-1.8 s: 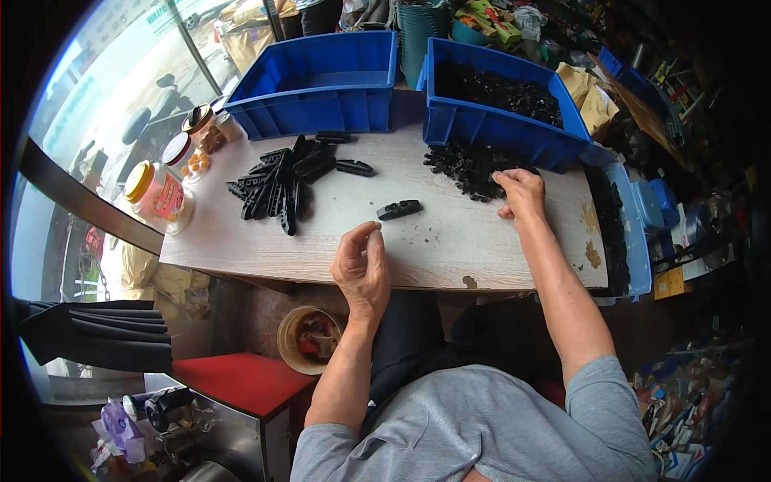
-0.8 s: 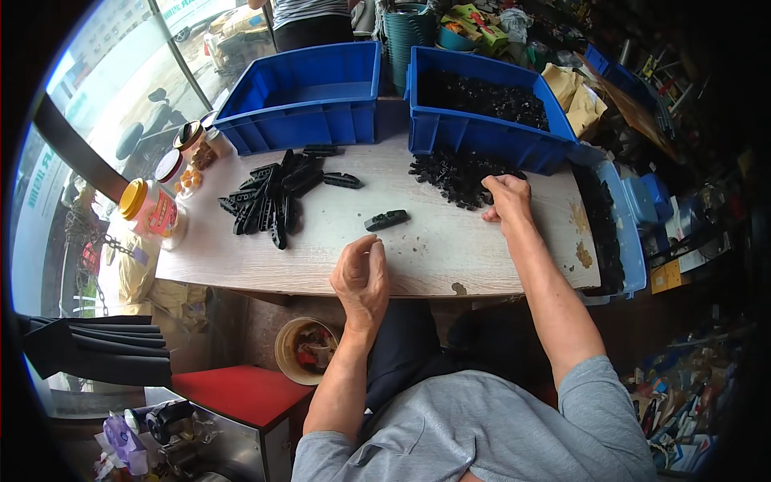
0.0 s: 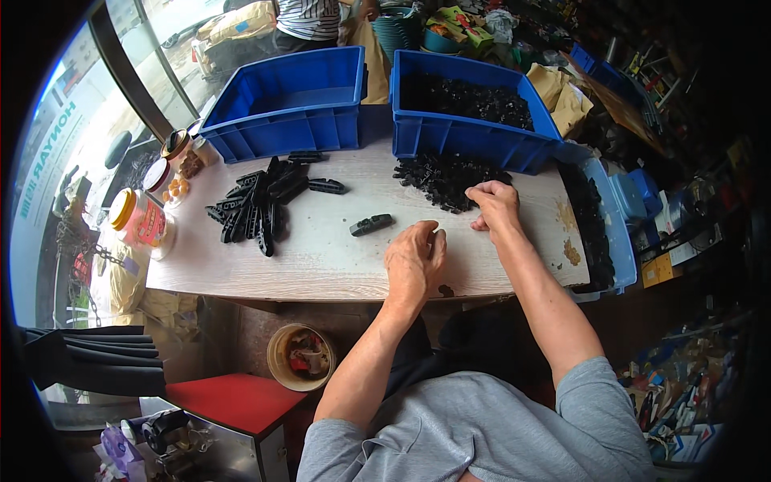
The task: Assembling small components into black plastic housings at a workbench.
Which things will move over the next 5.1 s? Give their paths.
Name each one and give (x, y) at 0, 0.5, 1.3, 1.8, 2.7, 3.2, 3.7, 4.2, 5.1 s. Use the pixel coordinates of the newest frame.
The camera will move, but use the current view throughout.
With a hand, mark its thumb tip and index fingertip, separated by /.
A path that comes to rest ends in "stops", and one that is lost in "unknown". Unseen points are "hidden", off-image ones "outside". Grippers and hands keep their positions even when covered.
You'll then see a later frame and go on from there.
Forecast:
black plastic housing: (371, 224) (371, 224) (371, 224) (371, 224) (379, 224) (429, 244) (434, 245) (431, 248) hidden
black plastic housing: (326, 186) (326, 186) (326, 186) (326, 186) (326, 186) (326, 186) (326, 186) (326, 186) (345, 191)
small black component: hidden hidden (473, 208) (457, 222) (448, 230) (442, 236) hidden hidden hidden
left hand: (439, 233)/(433, 227) (441, 235)/(436, 231) (451, 233)/(446, 225) (451, 223)/(453, 222) (374, 235)/(365, 218) (437, 252)/(433, 239) (431, 239)/(432, 239) (426, 241)/(427, 244) (337, 207)/(345, 184)
right hand: (468, 188)/(472, 192) (467, 194)/(471, 195) (476, 201)/(477, 208) (463, 221)/(459, 223) (460, 227)/(457, 227) (448, 232)/(447, 228) (445, 235)/(444, 233) (439, 236)/(445, 253) (574, 188)/(567, 198)

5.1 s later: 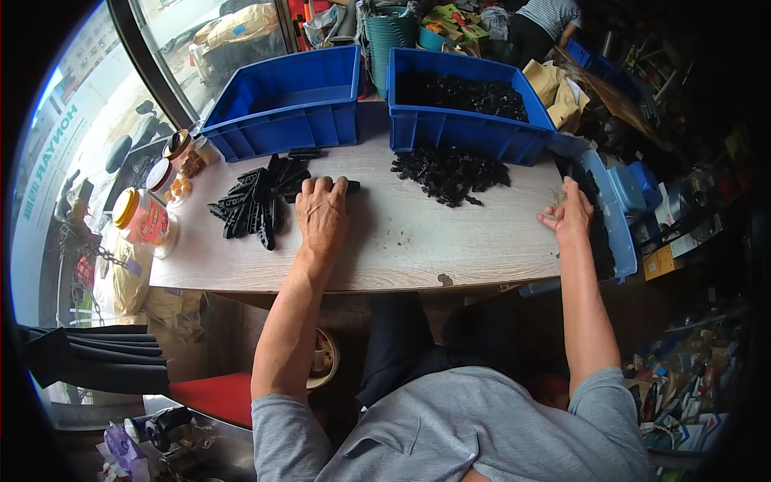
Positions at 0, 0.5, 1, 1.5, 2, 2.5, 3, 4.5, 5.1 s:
black plastic housing: (343, 186) (380, 213) (390, 233) (388, 228) (387, 229) (387, 229) (387, 229) (435, 244) (441, 242)
small black component: hidden (471, 199) (471, 194) (478, 197) (452, 223) (449, 225) (457, 235) (446, 235) hidden
left hand: (336, 202)/(343, 179) (368, 233)/(387, 210) (380, 254)/(401, 230) (387, 247)/(395, 232) (449, 231)/(445, 222) (441, 225)/(448, 228) (445, 241)/(451, 245) (445, 250)/(443, 240) (437, 235)/(439, 240)
right hand: (570, 177)/(563, 188) (478, 198)/(482, 198) (475, 199)/(477, 199) (481, 200)/(483, 203) (459, 225)/(461, 227) (453, 232)/(453, 230) (454, 240)/(454, 237) (455, 231)/(455, 229) (452, 232)/(451, 233)

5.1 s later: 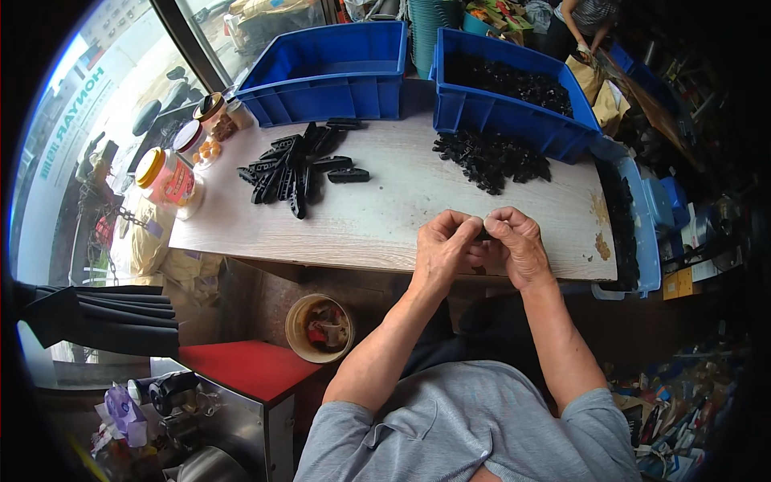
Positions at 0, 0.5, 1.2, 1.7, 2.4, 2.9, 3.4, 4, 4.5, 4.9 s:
black plastic housing: (348, 176) (348, 176) (371, 179) (409, 198) (407, 209) (407, 209) (407, 209) (405, 205) (424, 216) (459, 233)
small black component: hidden hidden hidden hidden (487, 194) (483, 221) (472, 221) (472, 221) (473, 217) (472, 226)
left hand: (476, 221)/(476, 227) (472, 227)/(471, 232) (378, 188)/(386, 176) (417, 216)/(427, 189) (445, 261)/(444, 249) (478, 208)/(480, 217) (462, 218)/(466, 221) (429, 221)/(417, 208) (418, 225)/(415, 211) (473, 237)/(468, 229)
right hand: (491, 220)/(489, 221) (487, 225)/(489, 241) (574, 185)/(572, 195) (491, 192)/(495, 191) (487, 199)/(493, 199) (487, 223)/(488, 219) (476, 228)/(478, 219) (483, 220)/(483, 219) (485, 217)/(484, 217) (482, 224)/(481, 219)

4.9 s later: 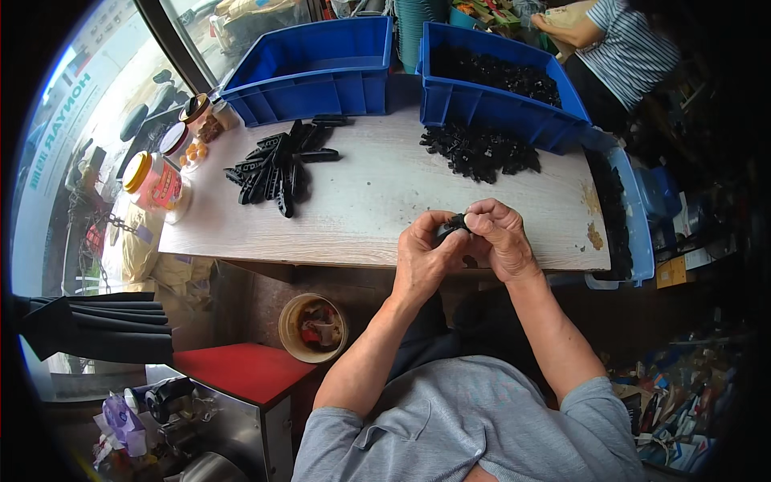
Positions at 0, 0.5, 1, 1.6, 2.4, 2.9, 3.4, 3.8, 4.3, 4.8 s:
black plastic housing: (449, 227) (459, 228) (457, 230) (576, 179) hidden hidden hidden hidden hidden hidden
black plastic housing: (284, 195) (284, 195) (284, 195) (291, 174) (365, 192) (365, 193) (365, 193) (365, 193) (368, 191) (384, 211)
small black component: hidden hidden hidden hidden hidden (496, 181) (474, 205) (462, 202) (462, 212) (465, 210)
left hand: (464, 231)/(459, 223) (454, 216)/(456, 223) (453, 224)/(455, 225) (309, 190)/(305, 171) (364, 200)/(351, 184) (439, 230)/(433, 215) (472, 210)/(470, 203) (449, 198)/(455, 198) (385, 198)/(364, 186) (386, 219)/(379, 203)
right hand: (473, 217)/(471, 211) (468, 219)/(468, 215) (467, 220)/(475, 238) (590, 179)/(578, 190) (486, 180)/(490, 177) (497, 181)/(500, 187) (480, 200)/(477, 212) (474, 201)/(471, 200) (472, 207)/(473, 208) (476, 205)/(475, 206)

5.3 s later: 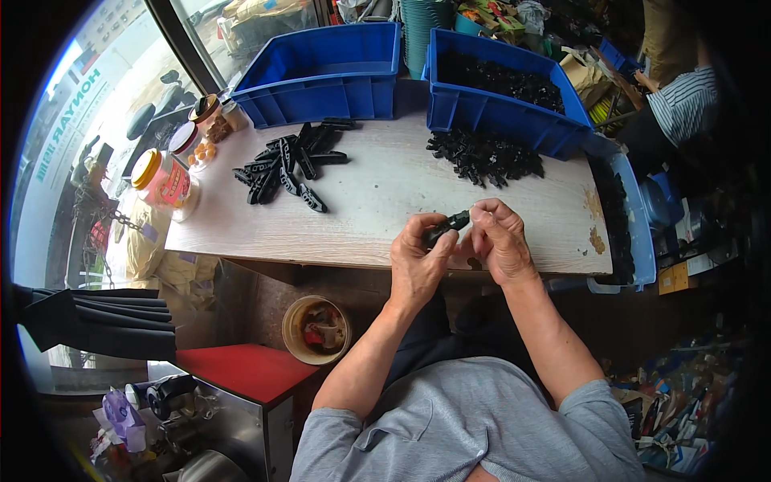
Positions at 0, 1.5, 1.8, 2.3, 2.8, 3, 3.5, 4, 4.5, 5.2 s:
black plastic housing: (447, 227) (491, 219) (577, 182) hidden hidden hidden hidden hidden hidden hidden
black plastic housing: (312, 198) (312, 198) (320, 194) (374, 202) (371, 206) (371, 206) (371, 206) (371, 206) (373, 203) (442, 228)
small black component: hidden hidden hidden hidden hidden hidden (487, 199) (471, 217) (460, 212) (454, 220)
left hand: (455, 234)/(445, 221) (367, 209)/(349, 196) (330, 210)/(322, 192) (367, 220)/(367, 203) (352, 246)/(352, 237) (354, 246)/(354, 237) (466, 221)/(458, 207) (467, 209)/(468, 211) (374, 211)/(364, 196) (455, 232)/(450, 219)
right hand: (477, 212)/(474, 213) (505, 209)/(505, 225) (588, 182)/(579, 192) (504, 181)/(507, 184) (493, 182)/(498, 181) (496, 185)/(499, 185) (493, 199)/(493, 202) (477, 211)/(475, 212) (473, 207)/(471, 210) (462, 214)/(459, 211)

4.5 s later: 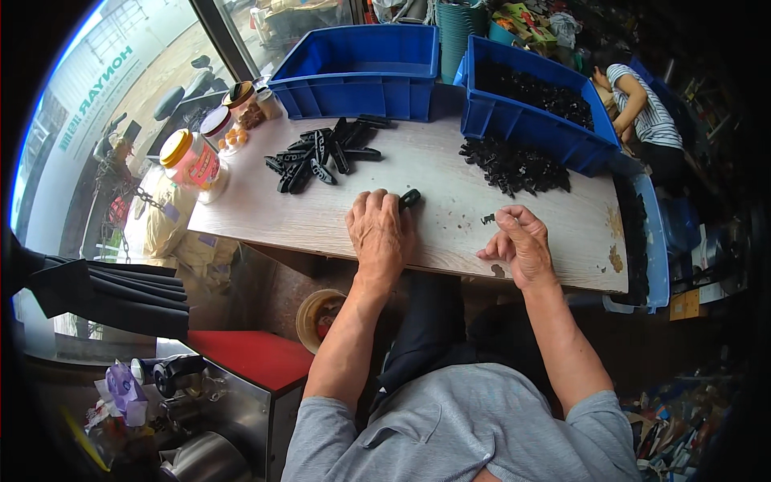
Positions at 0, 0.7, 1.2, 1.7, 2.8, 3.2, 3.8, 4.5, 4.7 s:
black plastic housing: (404, 202) (469, 232) (473, 231) (468, 231) (474, 233) (472, 239) (591, 199) hidden hidden
black plastic housing: (323, 172) (323, 172) (323, 172) (323, 172) (323, 172) (323, 172) (325, 174) (382, 188) (399, 193)
left hand: (403, 210)/(395, 194) (482, 237)/(477, 224) (469, 223)/(471, 224) (475, 236)/(474, 222) (469, 228)/(472, 227) (467, 229)/(469, 228) (324, 188)/(326, 165) (410, 204)/(420, 179) (438, 237)/(441, 211)
right hand: (500, 214)/(498, 217) (489, 221)/(487, 218) (484, 222)/(483, 220) (487, 223)/(488, 220) (485, 221)/(485, 224) (482, 224)/(490, 246) (602, 201)/(590, 212) (519, 192)/(519, 194) (512, 192)/(513, 193)

